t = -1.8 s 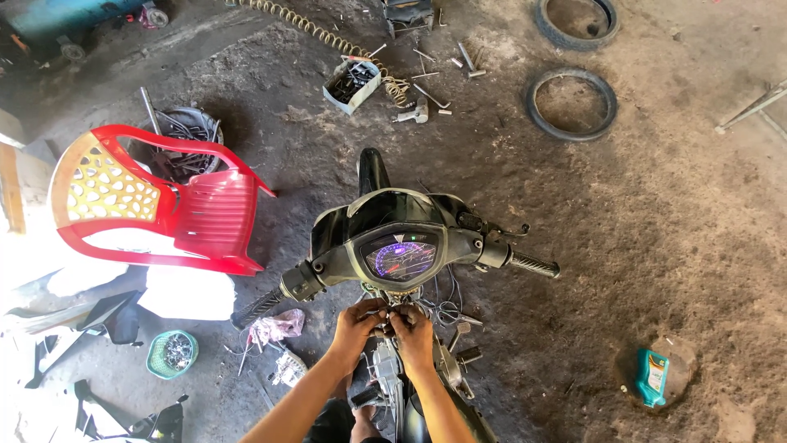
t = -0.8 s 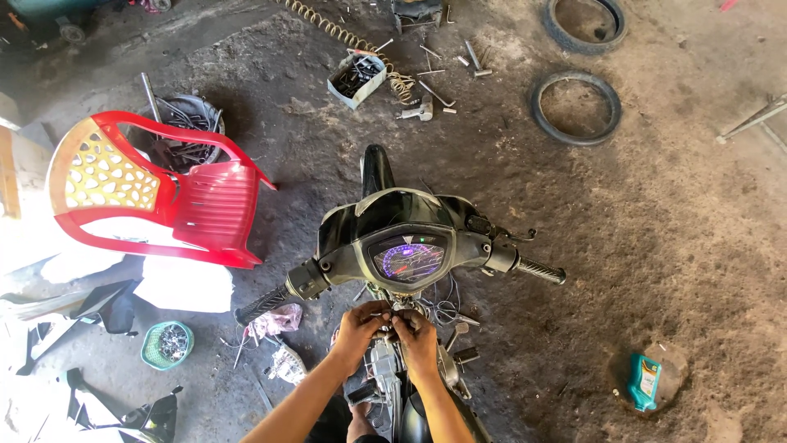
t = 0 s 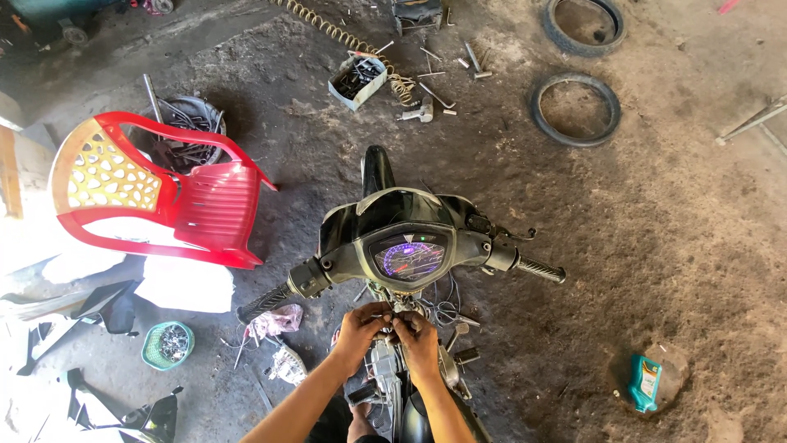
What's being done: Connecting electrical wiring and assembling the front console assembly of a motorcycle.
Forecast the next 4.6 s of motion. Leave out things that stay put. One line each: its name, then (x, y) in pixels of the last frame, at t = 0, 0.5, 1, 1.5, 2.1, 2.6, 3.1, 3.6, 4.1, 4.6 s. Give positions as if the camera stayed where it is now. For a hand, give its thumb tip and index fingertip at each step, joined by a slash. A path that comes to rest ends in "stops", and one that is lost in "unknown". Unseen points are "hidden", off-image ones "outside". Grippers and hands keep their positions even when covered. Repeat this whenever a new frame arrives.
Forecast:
small wiring connector with wires: (389, 317) (390, 318) (383, 321) (376, 314) (379, 309) (376, 310) (371, 300) (371, 299) hidden hidden
left hand: (387, 316)/(390, 307) (389, 313)/(391, 307) (381, 315)/(380, 309) (385, 318)/(384, 312) (381, 309)/(379, 308) (380, 313)/(379, 303) (370, 301)/(372, 296) (374, 303)/(375, 298) (368, 283)/(354, 279) (395, 325)/(401, 316)
right hand: (395, 320)/(393, 319) (394, 322)/(392, 322) (387, 328)/(388, 325) (413, 349)/(414, 347) (435, 385)/(443, 386) (437, 385)/(446, 382) (440, 389)/(446, 384) (445, 389)/(448, 383) stops

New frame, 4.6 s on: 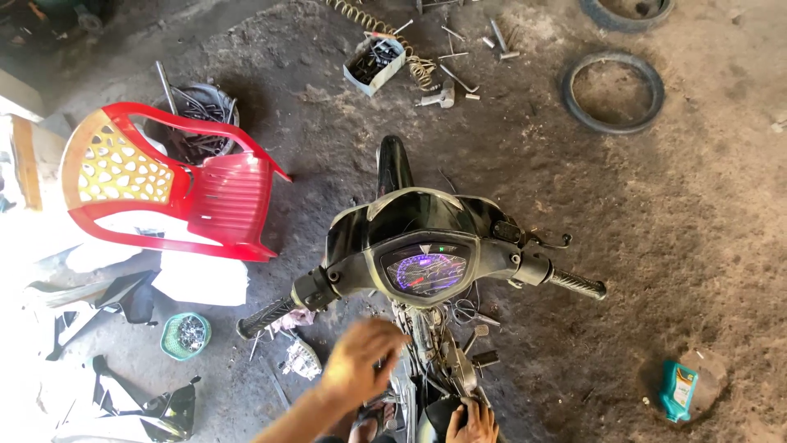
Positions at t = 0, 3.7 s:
left hand: (400, 347)/(406, 338) (437, 336)/(444, 254)

